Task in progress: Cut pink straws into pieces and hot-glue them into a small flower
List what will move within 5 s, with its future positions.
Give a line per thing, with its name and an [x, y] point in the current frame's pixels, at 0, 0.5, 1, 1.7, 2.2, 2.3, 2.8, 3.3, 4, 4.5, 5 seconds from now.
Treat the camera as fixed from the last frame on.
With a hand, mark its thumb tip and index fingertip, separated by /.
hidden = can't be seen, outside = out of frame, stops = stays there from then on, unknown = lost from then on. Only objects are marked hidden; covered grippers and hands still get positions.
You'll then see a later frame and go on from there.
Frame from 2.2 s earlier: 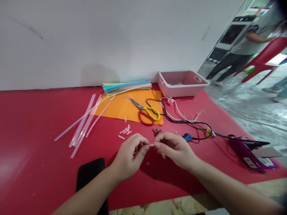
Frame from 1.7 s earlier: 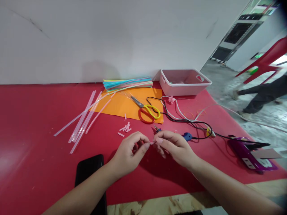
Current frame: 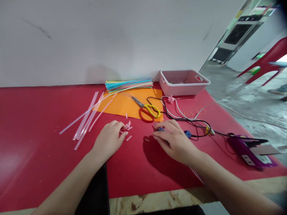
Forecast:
blue hot glue gun: [170, 134] [170, 134] [170, 134] [170, 134] [171, 140] [171, 139] [180, 133] [177, 131] [177, 126] [176, 127] [174, 132]
short pink straw piece: hidden hidden [154, 145] [138, 128] [137, 128] [138, 127] [143, 135] [145, 136] [146, 131] [148, 137] [145, 137]
left hand: [126, 131]/[125, 132] [128, 128]/[128, 131] [154, 146]/[147, 143] [140, 129]/[136, 126] [141, 129]/[136, 130] [142, 130]/[137, 130] [148, 138]/[142, 135] [150, 136]/[144, 139] [153, 131]/[146, 135] [151, 136]/[147, 142] [149, 135]/[144, 142]
right hand: [157, 136]/[152, 137] [169, 128]/[166, 129] [159, 146]/[157, 140] [194, 112]/[193, 113] [187, 142]/[172, 136] [185, 140]/[172, 135] [170, 131]/[173, 131] [168, 133]/[168, 130] [169, 131]/[169, 129] [171, 136]/[170, 133] [173, 141]/[171, 140]

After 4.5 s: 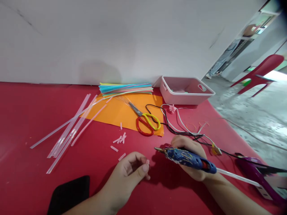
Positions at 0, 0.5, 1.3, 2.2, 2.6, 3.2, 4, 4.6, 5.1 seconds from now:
blue hot glue gun: [188, 159] [185, 165] [181, 171] [180, 171] [179, 172] [180, 174] [180, 176] [179, 177] [181, 173]
left hand: [152, 164]/[146, 167] [149, 162]/[141, 167] [147, 161]/[143, 161] [147, 162]/[141, 165] [148, 162]/[143, 165] [149, 162]/[143, 165] [149, 163]/[145, 170] [149, 166]/[145, 171] [149, 162]/[143, 163]
right hand: [176, 160]/[174, 157] [178, 170]/[175, 165] [173, 169]/[173, 169] [172, 168]/[172, 168] [172, 169]/[171, 167] [173, 170]/[172, 169] [172, 170]/[172, 169] [172, 170]/[171, 169] [172, 165]/[172, 167]

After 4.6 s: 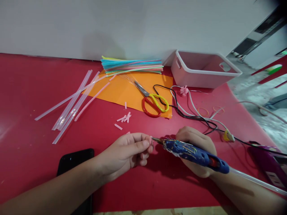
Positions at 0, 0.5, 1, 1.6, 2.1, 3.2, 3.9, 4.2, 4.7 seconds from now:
left hand: [156, 142]/[150, 147] [156, 139]/[148, 141] [157, 141]/[149, 140] [160, 146]/[152, 153] [157, 146]/[151, 152] [155, 139]/[139, 139] [153, 139]/[135, 138] [151, 139]/[133, 140] [154, 141]/[133, 142]

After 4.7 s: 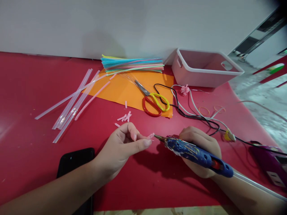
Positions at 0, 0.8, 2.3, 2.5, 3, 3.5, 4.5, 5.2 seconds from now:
blue hot glue gun: [196, 155] [197, 156] [201, 149] [201, 148] [197, 149] [196, 149] [196, 151] [197, 153]
short pink straw piece: [151, 136] [151, 137] [151, 135] [152, 137] [152, 139] [152, 140] [151, 142] [151, 144]
left hand: [154, 141]/[134, 141] [156, 142]/[134, 142] [154, 139]/[136, 139] [147, 139]/[141, 140] [140, 142]/[147, 150] [139, 141]/[144, 150] [140, 143]/[144, 153] [141, 143]/[146, 152]
right hand: [180, 150]/[179, 148] [179, 150]/[180, 149] [184, 147]/[183, 141] [183, 147]/[186, 145] [187, 150]/[188, 148] [187, 150]/[189, 149] [184, 153]/[187, 150] [184, 154]/[183, 149]

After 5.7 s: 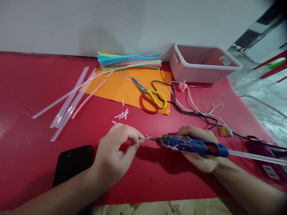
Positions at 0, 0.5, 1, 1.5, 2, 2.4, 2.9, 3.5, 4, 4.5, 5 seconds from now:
blue hot glue gun: [192, 146] [195, 144] [195, 144] [194, 148] [192, 145] [194, 143] [192, 150] [194, 152] [197, 151] [193, 150] [193, 149]
left hand: [138, 138]/[138, 146] [146, 139]/[134, 138] [152, 144]/[137, 141] [152, 141]/[136, 140] [153, 139]/[136, 139] [152, 139]/[136, 138] [152, 141]/[136, 138] [152, 142]/[135, 140] [151, 140]/[132, 141] [135, 141]/[132, 153] [134, 142]/[132, 157]

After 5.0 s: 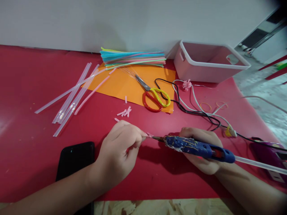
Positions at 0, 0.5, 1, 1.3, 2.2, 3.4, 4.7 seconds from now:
blue hot glue gun: [196, 148] [195, 148] [195, 149] [199, 148] [201, 148] [205, 148] [210, 148]
left hand: [137, 140]/[135, 154] [135, 141]/[141, 157] [137, 139]/[142, 152] [143, 136]/[146, 135] [146, 137]/[147, 144] [148, 133]/[147, 141] [152, 135]/[147, 144]

